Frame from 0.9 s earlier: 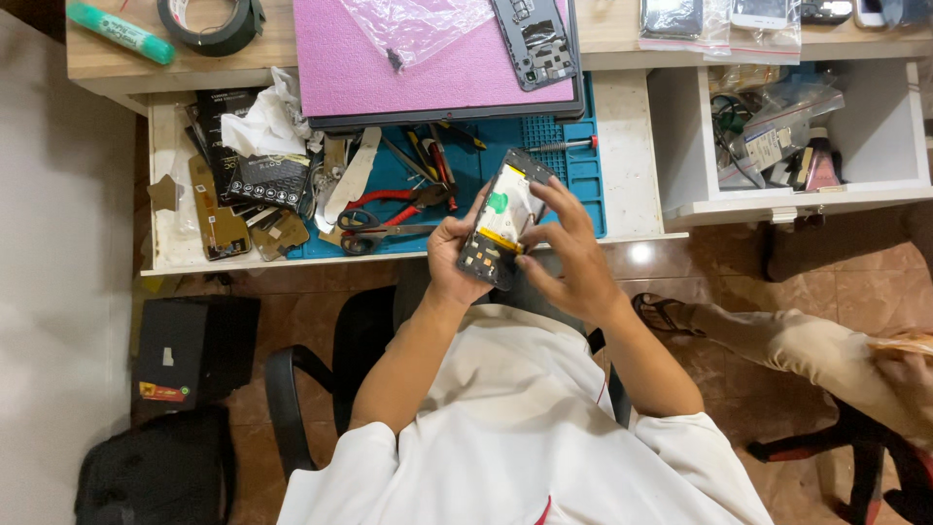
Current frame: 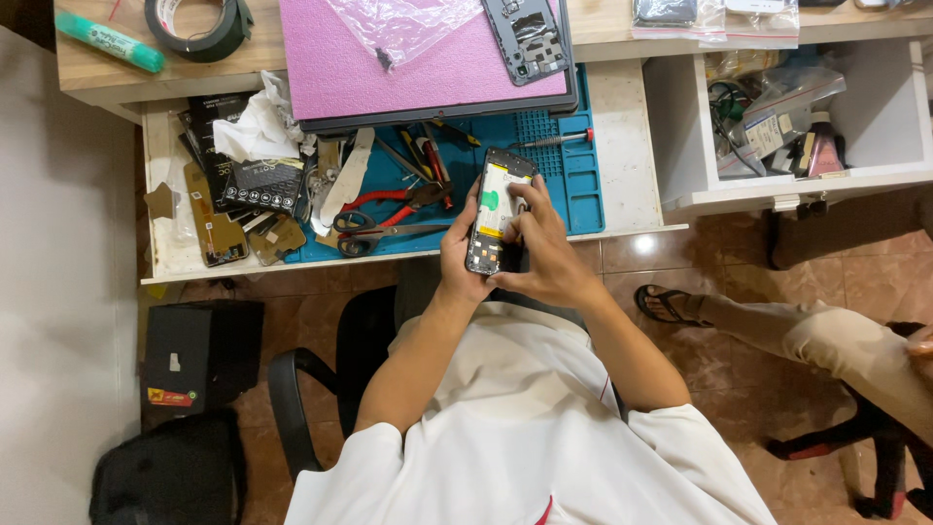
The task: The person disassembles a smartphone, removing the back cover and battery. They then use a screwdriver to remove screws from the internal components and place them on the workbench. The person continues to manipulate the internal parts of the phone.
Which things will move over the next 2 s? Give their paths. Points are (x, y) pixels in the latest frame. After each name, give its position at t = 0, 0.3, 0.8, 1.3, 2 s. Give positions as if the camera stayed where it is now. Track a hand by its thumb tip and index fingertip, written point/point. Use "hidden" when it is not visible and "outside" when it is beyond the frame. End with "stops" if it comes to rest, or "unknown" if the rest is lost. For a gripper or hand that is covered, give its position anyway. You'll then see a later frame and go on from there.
left hand: (474, 203)/(485, 176) (475, 204)/(485, 177) (468, 189)/(483, 163) (464, 191)/(474, 161) (458, 201)/(462, 169)
right hand: (489, 282)/(512, 240) (489, 282)/(511, 239) (497, 285)/(519, 220) (520, 270)/(529, 253) (532, 269)/(533, 258)

